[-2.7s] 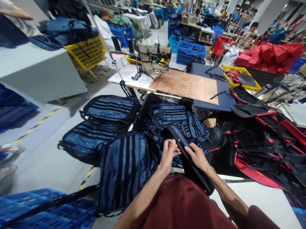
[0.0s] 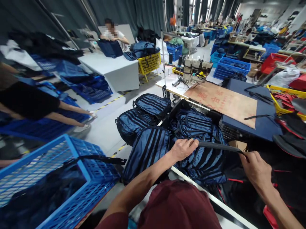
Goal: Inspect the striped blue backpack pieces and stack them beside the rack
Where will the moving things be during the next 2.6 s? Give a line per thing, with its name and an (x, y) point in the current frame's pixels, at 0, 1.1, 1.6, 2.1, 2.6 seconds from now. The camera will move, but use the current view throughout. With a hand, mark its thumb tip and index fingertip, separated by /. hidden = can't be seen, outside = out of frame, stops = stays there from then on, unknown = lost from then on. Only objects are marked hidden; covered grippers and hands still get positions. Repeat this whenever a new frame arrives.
striped blue backpack piece: (215, 153) (216, 157) (206, 156) (207, 155) (177, 135)
left hand: (197, 145)/(196, 143) (174, 138)/(172, 140) (189, 144)/(185, 141) (167, 174)/(174, 164) (132, 109)/(128, 108)

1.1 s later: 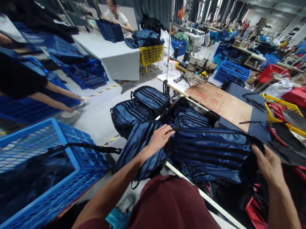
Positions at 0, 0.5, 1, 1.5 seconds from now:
striped blue backpack piece: (214, 155) (206, 153) (208, 152) (181, 130)
left hand: (175, 133)/(172, 135) (191, 141)/(187, 138) (171, 167)/(176, 159) (137, 99)/(133, 98)

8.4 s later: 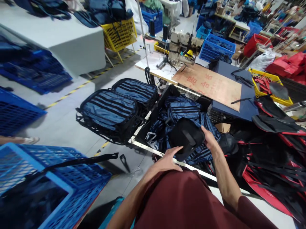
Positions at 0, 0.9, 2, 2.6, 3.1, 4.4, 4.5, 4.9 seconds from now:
striped blue backpack piece: (185, 137) (172, 141) (175, 135) (198, 131) (173, 139) (152, 152) (143, 153) (153, 154)
left hand: (182, 168)/(182, 147) (171, 127)/(171, 129) (188, 136)/(186, 134) (141, 137)/(135, 134) (196, 144)/(191, 140) (92, 167)/(95, 160) (86, 154)/(87, 150) (142, 164)/(142, 164)
right hand: (200, 126)/(197, 130) (179, 140)/(177, 147) (185, 139)/(185, 134) (205, 124)/(203, 126) (195, 152)/(193, 141) (170, 144)/(170, 136) (165, 150)/(166, 144) (159, 147)/(161, 145)

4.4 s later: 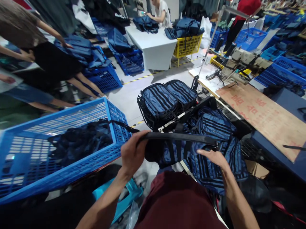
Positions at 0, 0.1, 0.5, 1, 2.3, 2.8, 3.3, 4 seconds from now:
striped blue backpack piece: (179, 148) (170, 144) (173, 149) (172, 146) (169, 140) stops
left hand: (145, 135)/(148, 131) (143, 124)/(144, 122) (163, 153)/(162, 153) (158, 163)/(158, 159) unknown
right hand: (197, 150)/(199, 143) (189, 153)/(191, 148) (182, 147)/(183, 147) (184, 161)/(185, 153) (180, 154)/(184, 152) (181, 156)/(183, 154) (181, 159)/(182, 158) (200, 148)/(200, 145)

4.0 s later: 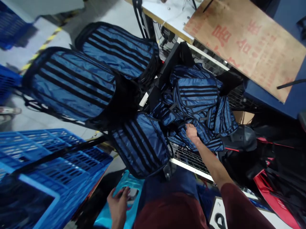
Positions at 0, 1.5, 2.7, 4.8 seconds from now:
striped blue backpack piece: (196, 135) (228, 202) (247, 186) outside
left hand: (129, 185)/(117, 186) (241, 183)/(220, 157) (100, 170)/(91, 156) unknown
right hand: (187, 130)/(186, 125) (235, 206)/(222, 194) (304, 178)/(285, 179) outside

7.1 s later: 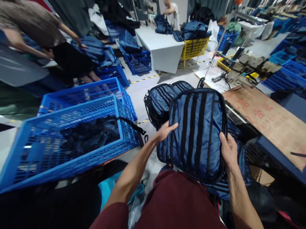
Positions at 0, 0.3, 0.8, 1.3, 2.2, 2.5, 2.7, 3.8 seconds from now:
striped blue backpack piece: (198, 135) (181, 144) (170, 144) (172, 144) (176, 142) stops
striped blue backpack piece: hidden hidden hidden (206, 148) (224, 158) (235, 159) (244, 166) (246, 175)
left hand: (176, 121)/(176, 122) (169, 135)/(166, 134) (164, 140)/(159, 138) unknown
right hand: (222, 134)/(221, 140) (198, 135)/(197, 139) (185, 145)/(186, 145) unknown

